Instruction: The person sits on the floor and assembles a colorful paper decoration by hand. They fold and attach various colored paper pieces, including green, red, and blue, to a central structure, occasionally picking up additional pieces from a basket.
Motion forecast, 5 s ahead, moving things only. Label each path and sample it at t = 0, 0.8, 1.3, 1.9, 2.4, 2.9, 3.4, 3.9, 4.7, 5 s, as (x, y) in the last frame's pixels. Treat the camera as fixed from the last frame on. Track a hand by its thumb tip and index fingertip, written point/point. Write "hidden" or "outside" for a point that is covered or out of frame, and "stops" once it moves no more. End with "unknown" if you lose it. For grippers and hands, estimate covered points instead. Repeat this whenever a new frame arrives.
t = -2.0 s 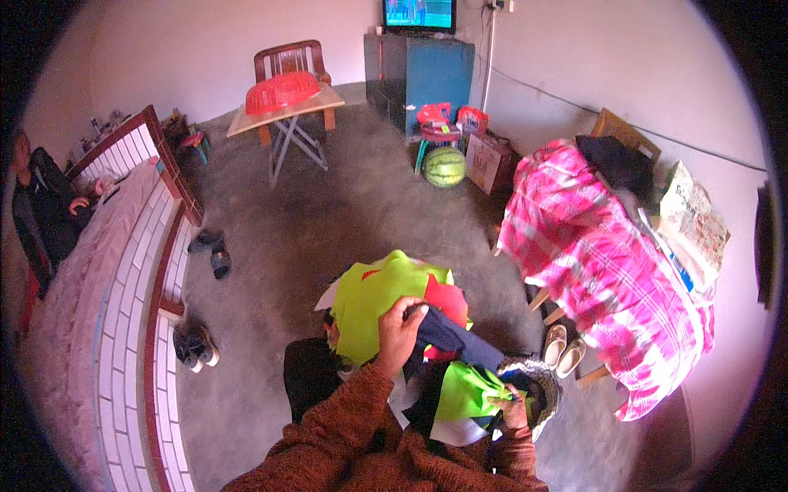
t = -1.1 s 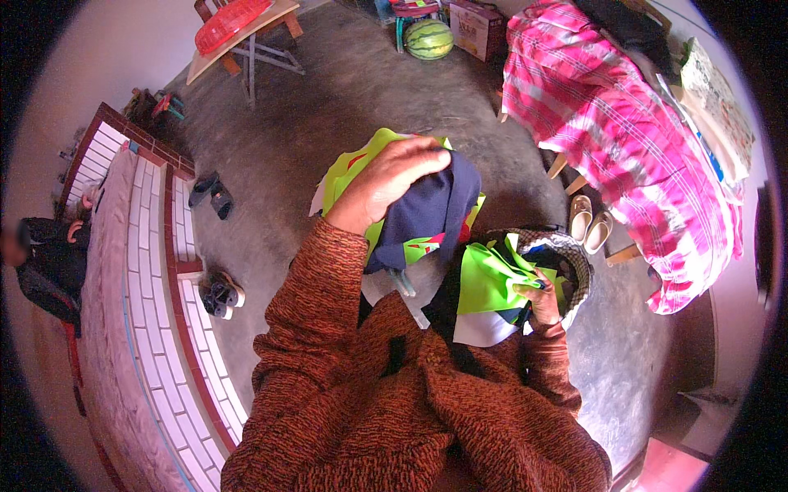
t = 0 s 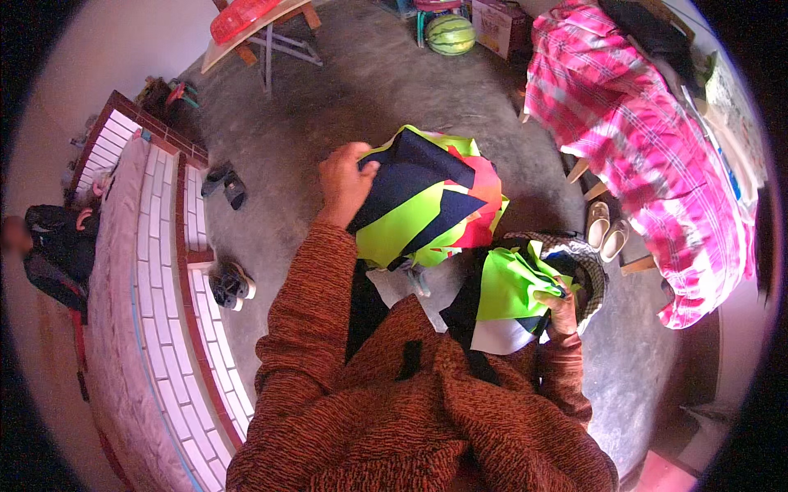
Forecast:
bundle of colorful fabric scraps: (515, 298) (518, 299) (518, 298) (522, 295) (525, 295) (526, 296) (536, 299) (531, 306) (524, 293) (523, 293)
long navy fabric piece: (406, 172) (423, 165) (396, 170) (400, 158) stops
large neon green fabric piece: (507, 285) (508, 287) (508, 286) (513, 281) (516, 283) (517, 281) (519, 278) (498, 256) (457, 162) (431, 210)
wide navy fabric piece: hidden hidden hidden hidden hidden hidden hidden (542, 297) (525, 287) (524, 287)
left hand: (374, 166)/(366, 148) (450, 121)/(450, 118) (468, 184)/(460, 152) (432, 173)/(418, 145) (502, 257)/(503, 239) (502, 281)/(499, 267) (498, 274)/(515, 258) (481, 244)/(488, 228) (421, 147)/(427, 134) (394, 200)/(396, 198)
right hand: (536, 294)/(543, 275) (535, 296)/(540, 274) (538, 295)/(542, 272) (543, 289)/(542, 271) (546, 289)/(545, 271) (557, 283)/(547, 270) (554, 287)/(546, 273) (540, 292)/(542, 272) stops

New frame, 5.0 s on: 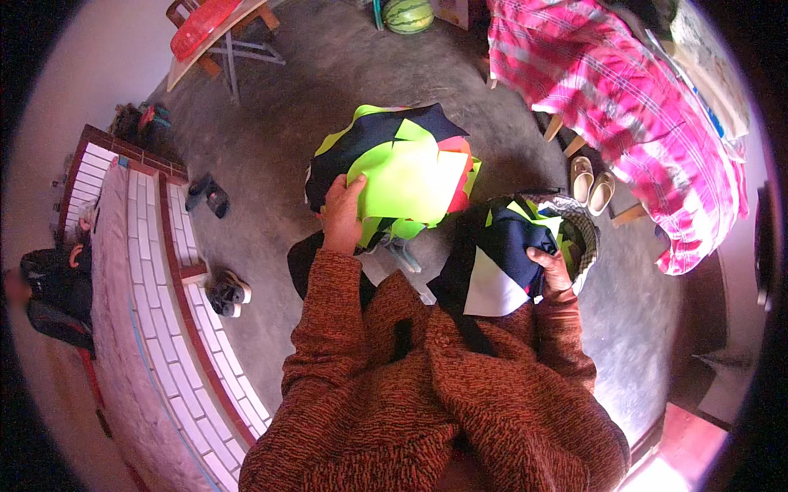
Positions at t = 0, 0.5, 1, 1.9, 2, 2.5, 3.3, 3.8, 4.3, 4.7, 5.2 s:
bundle of colorful fabric scraps: (510, 252) (507, 254) (514, 255) (520, 253) (523, 251) (531, 245) (535, 254) (522, 253) stops
wide navy fabric piece: (510, 246) (508, 245) (513, 248) (523, 254) (525, 256) (536, 258) (536, 264) (451, 214) (375, 164) (353, 162) (340, 158)
white triangular fabric piece: (491, 289) (491, 290) (490, 292) (491, 289) (493, 289) (500, 298) (505, 291) (479, 275) stops
left hand: (364, 177)/(366, 175) (398, 187)/(383, 159) (425, 203)/(417, 169) (507, 238)/(502, 235) (510, 245)/(508, 244) (511, 292)/(509, 281) (513, 271)/(501, 262) (445, 154)/(438, 157) (336, 144)/(337, 145) (322, 143)/(314, 136) (386, 140)/(389, 134)
right hand: (530, 250)/(528, 232) (531, 251)/(529, 232) (530, 251)/(527, 231) (530, 254)/(526, 235) (534, 256)/(526, 238) (569, 240)/(541, 230) (549, 251)/(546, 238) (537, 245)/(538, 230) stops

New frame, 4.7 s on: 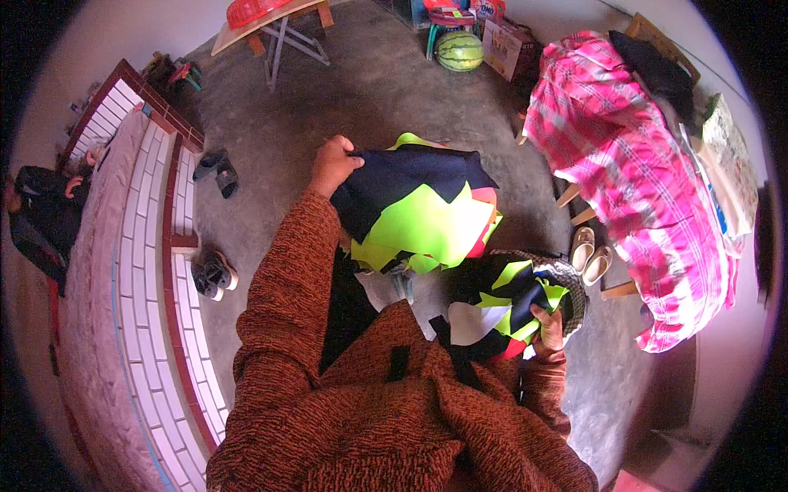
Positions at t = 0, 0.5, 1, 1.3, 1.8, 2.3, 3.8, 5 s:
wide navy fabric piece: (384, 184) (380, 178) (411, 165) (378, 189) (384, 183) stops
small navy fabric piece: (522, 295) (523, 296) (525, 295) (523, 297) (523, 295) (526, 298) (528, 292) (477, 183)
white triangular fabric piece: (472, 322) (473, 321) (474, 322) (473, 322) (472, 321) (479, 324) hidden (476, 236)
left hand: (359, 158)/(352, 148) (425, 174)/(429, 169) (442, 141)/(439, 115) (455, 192)/(451, 168) (413, 177)/(394, 154) (500, 289)/(498, 278) (521, 324)/(514, 307) (455, 178)/(456, 180)

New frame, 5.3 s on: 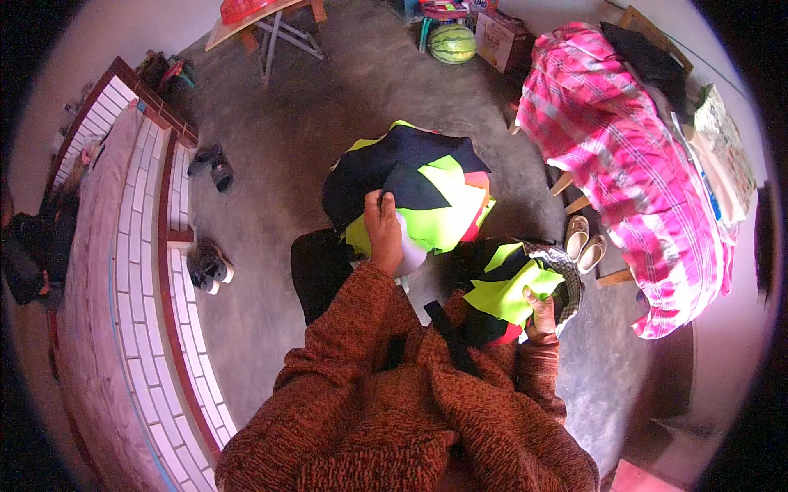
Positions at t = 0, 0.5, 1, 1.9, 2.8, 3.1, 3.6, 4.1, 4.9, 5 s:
white triangular fabric piece: (410, 250) (383, 249) (443, 200) (441, 177) (446, 186) (440, 177) stops
left hand: (390, 196)/(388, 195) (372, 206)/(352, 200) (439, 155)/(433, 148) (421, 149)/(425, 132) (423, 183)/(434, 182) (438, 201)/(452, 192) (511, 285)/(514, 271) (518, 285)/(537, 278) (501, 275)/(507, 269) (500, 274)/(505, 268)

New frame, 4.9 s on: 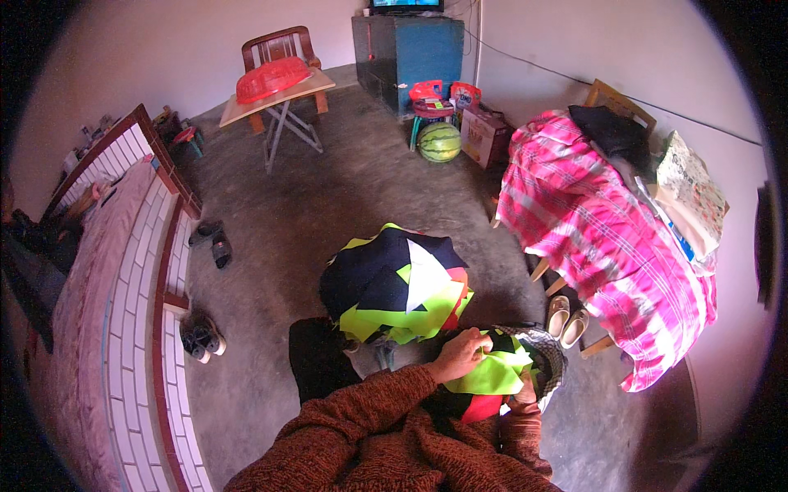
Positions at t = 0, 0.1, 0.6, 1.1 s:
small neon green fabric piece: (489, 373) (488, 373) (478, 374) (444, 318)
left hand: (480, 355)/(485, 349) (479, 354)/(484, 349) (475, 352)/(476, 347) (452, 321)/(439, 327)

